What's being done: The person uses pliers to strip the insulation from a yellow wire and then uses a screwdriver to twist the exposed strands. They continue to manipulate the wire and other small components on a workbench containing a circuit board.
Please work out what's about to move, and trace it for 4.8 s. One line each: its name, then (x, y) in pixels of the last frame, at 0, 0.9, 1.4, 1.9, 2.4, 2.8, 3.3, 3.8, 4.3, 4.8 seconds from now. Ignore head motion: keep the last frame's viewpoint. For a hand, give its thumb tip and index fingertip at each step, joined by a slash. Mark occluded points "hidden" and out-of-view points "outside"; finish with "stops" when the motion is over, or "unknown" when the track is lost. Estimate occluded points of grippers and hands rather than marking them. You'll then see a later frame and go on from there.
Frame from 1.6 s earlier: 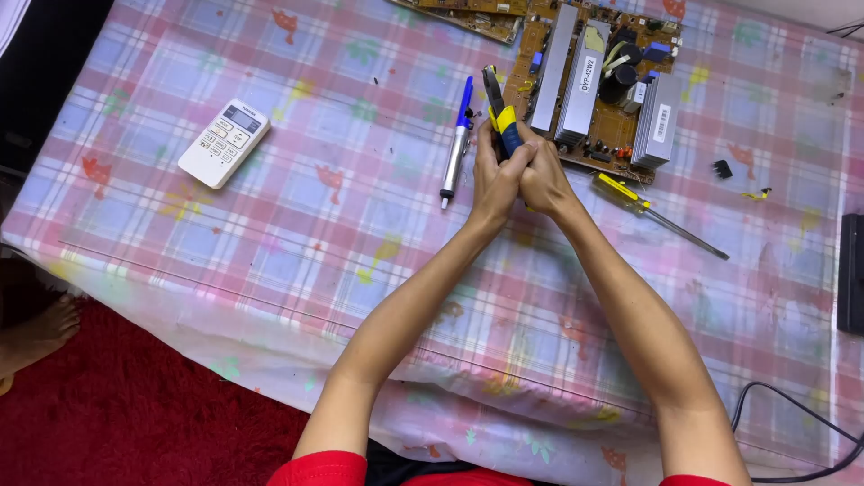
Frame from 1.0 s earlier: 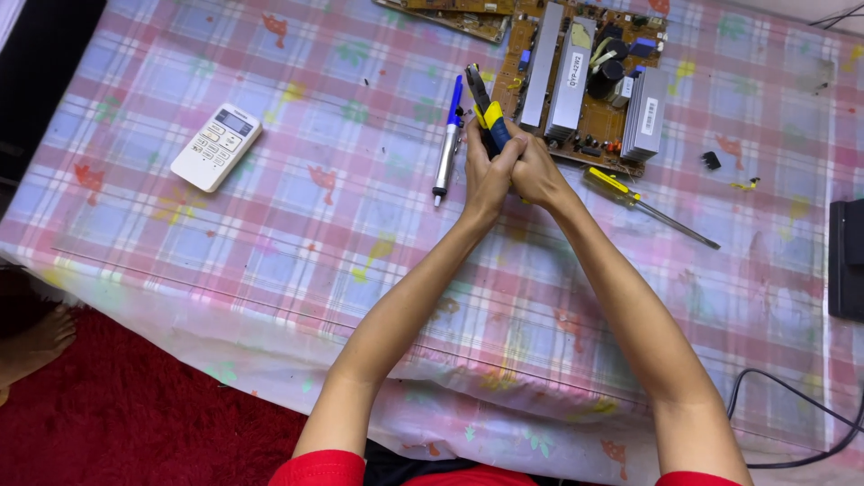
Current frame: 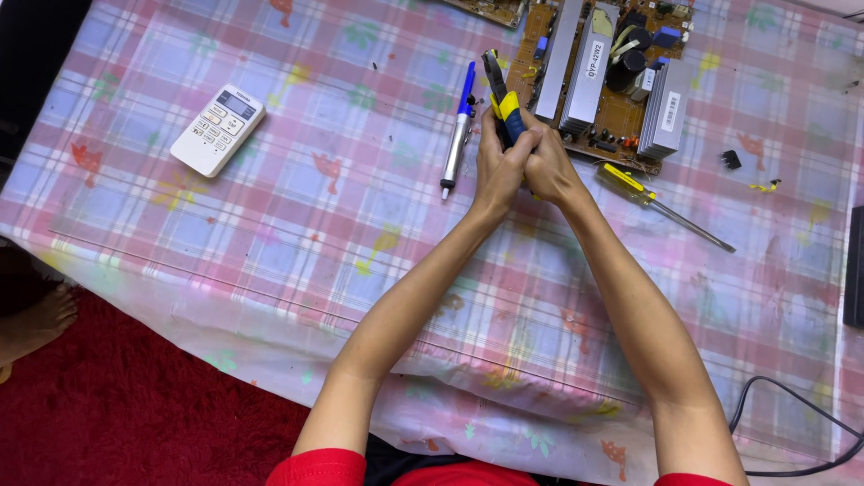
blue and yellow pliers: (506, 111) (514, 122) (518, 137) (542, 182) (551, 179) stops
small yellow and black component: (493, 54) (495, 71) (497, 81) (490, 73) (508, 90) (520, 89) (521, 89) (518, 87) (518, 83) (529, 85)
left hand: (538, 129)/(506, 101) (484, 68)/(494, 62) (492, 87)/(512, 79) (494, 89)/(481, 65) (508, 93)/(510, 80) (514, 93)/(518, 84) (515, 94)/(522, 91) (515, 93)/(512, 80) (513, 94)/(512, 78) (507, 92)/(498, 66)
right hand: (509, 146)/(492, 138) (513, 156)/(508, 140) (538, 165)/(518, 149) (558, 185)/(559, 200) (515, 94)/(516, 73) (522, 89)/(515, 78) (524, 90)/(522, 78) (522, 89)/(520, 76) (524, 85)/(528, 74) (528, 90)/(529, 74)

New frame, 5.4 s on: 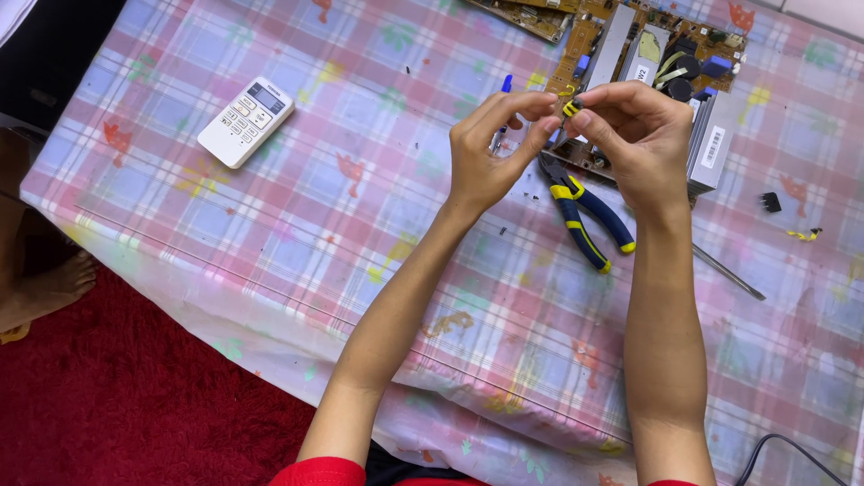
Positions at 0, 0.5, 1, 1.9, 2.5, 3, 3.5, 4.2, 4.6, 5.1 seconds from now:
small yellow and black component: (570, 109) (559, 107) (563, 107) (561, 109) (565, 114) (570, 121) (573, 126) stops
left hand: (555, 118)/(553, 103) (554, 118)/(554, 102) (551, 115)/(559, 101) (550, 118)/(556, 112) (556, 121)/(557, 115) (564, 129)/(566, 129) (565, 135)/(569, 137) (562, 138)/(567, 138) (565, 139)/(568, 138) (571, 139)/(562, 133)
right hand: (571, 116)/(580, 104) (568, 112)/(570, 110) (565, 113)/(583, 88) (562, 114)/(573, 107) (564, 121)/(579, 107) (567, 129)/(582, 113) (571, 133)/(586, 121) (571, 135)/(584, 123) (571, 136)/(586, 126) (582, 134)/(592, 120)

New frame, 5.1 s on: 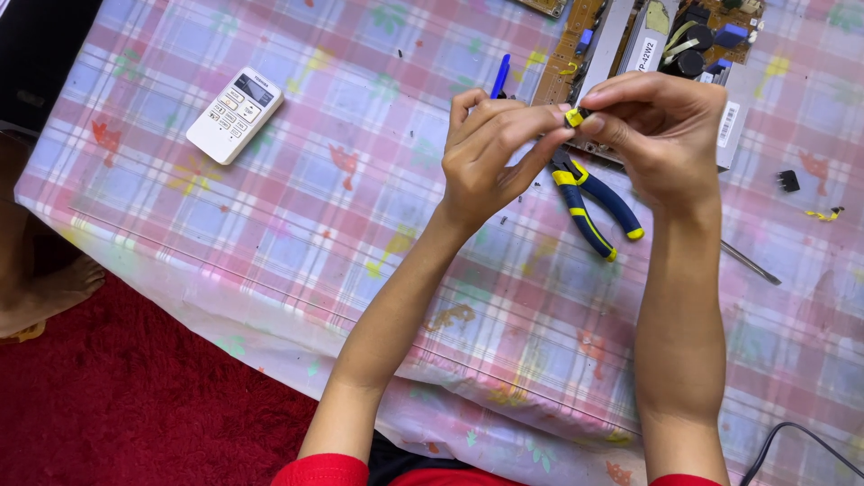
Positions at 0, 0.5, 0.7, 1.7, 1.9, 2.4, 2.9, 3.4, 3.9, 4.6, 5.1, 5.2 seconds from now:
small yellow and black component: (574, 117) (562, 97) (564, 99) (558, 99) (562, 98) (524, 75) (543, 100) (548, 103) (552, 102) (561, 101) stops
left hand: (568, 126)/(557, 121) (559, 107)/(558, 89) (559, 107)/(559, 91) (552, 107)/(548, 83) (558, 108)/(553, 85) (509, 83)/(521, 68) (531, 103)/(545, 93) (540, 111)/(543, 94) (540, 106)/(549, 92) (554, 115)/(551, 94) (555, 111)/(555, 97) (560, 113)/(558, 97)
right hand: (581, 119)/(592, 104) (562, 102)/(571, 80) (570, 101)/(575, 88) (575, 101)/(570, 87) (563, 107)/(569, 88) (625, 87)/(631, 85) (593, 114)/(594, 95) (586, 123)/(591, 106) (583, 105)/(581, 84) (567, 105)/(575, 92) (572, 100)/(578, 100) (574, 103)/(578, 101)

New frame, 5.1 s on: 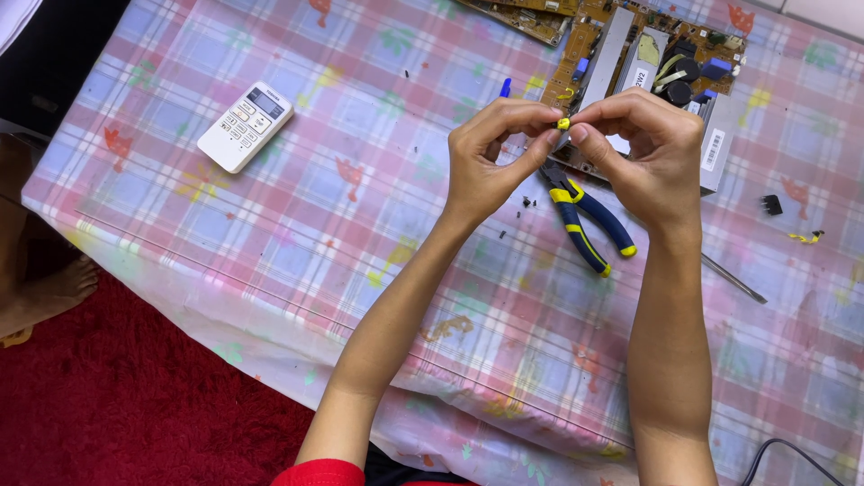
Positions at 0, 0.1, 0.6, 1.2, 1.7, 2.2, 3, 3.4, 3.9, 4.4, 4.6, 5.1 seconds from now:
small yellow and black component: (563, 123) (565, 123) (569, 132) (588, 120) (573, 123) (564, 130) (567, 131) (565, 133) (560, 130) stops
left hand: (557, 131)/(557, 118) (561, 133)/(560, 119) (563, 140)/(560, 131) (546, 127)/(557, 118) (560, 131)/(562, 124) (556, 131)/(554, 127) (571, 141)/(564, 126) (570, 143)/(566, 120) (561, 138)/(560, 116) stops
right hand: (572, 122)/(577, 122) (574, 124)/(578, 123) (582, 127)/(578, 138) (596, 116)/(595, 125) (584, 120)/(577, 131) (584, 123)/(575, 136) (579, 114)/(581, 124) (578, 119)/(574, 126) (577, 116)/(572, 122) (580, 114)/(582, 107) (567, 119)/(574, 104) (577, 124)/(576, 119)

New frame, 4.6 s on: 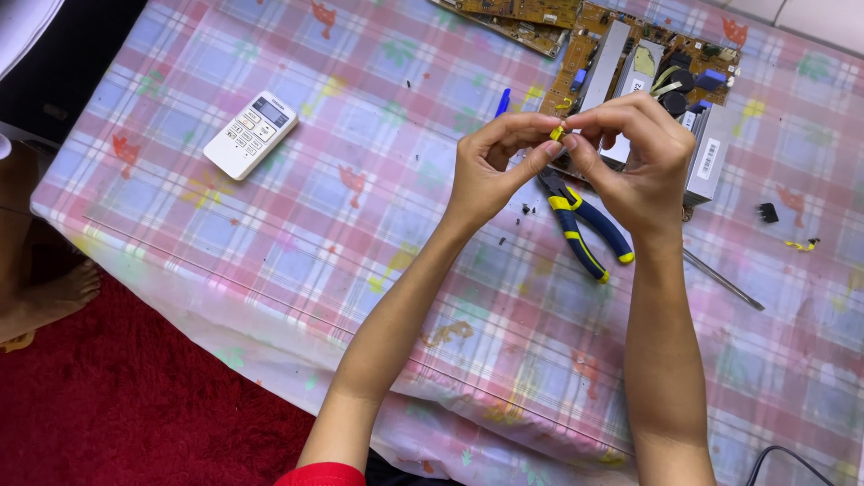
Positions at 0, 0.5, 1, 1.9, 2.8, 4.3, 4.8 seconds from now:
left hand: (562, 147)/(558, 117) (559, 145)/(560, 118) (558, 145)/(559, 138) (560, 153)/(564, 139) (557, 141)/(549, 134) (557, 143)/(552, 135) (561, 144)/(558, 138)
right hand: (563, 129)/(570, 115) (573, 133)/(572, 129) (569, 130)/(576, 134) (584, 125)/(582, 132) (567, 127)/(572, 125) (571, 124)/(570, 126) (585, 124)/(573, 129)

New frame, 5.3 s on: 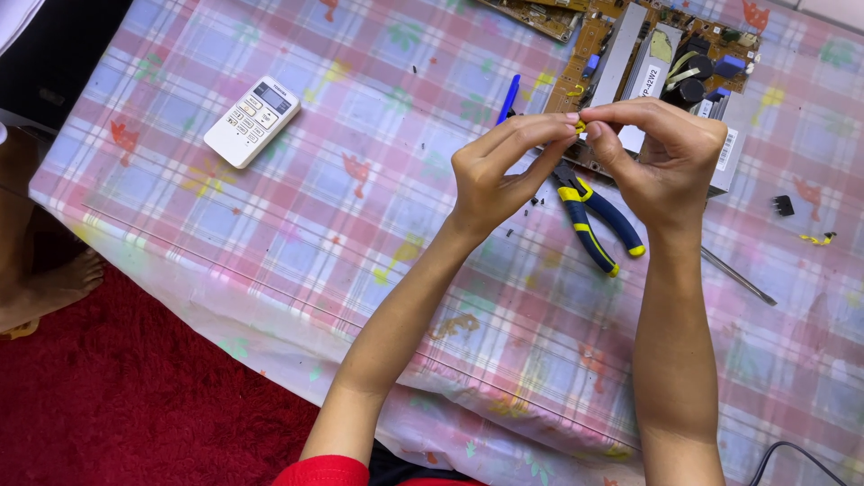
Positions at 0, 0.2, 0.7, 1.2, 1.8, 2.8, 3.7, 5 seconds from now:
right hand: (592, 116)/(589, 118) (595, 117)/(594, 114) (602, 119)/(604, 106) (598, 123)/(596, 116) (590, 129)/(599, 105) (598, 124)/(599, 105) (580, 127)/(586, 113) (585, 126)/(602, 110)

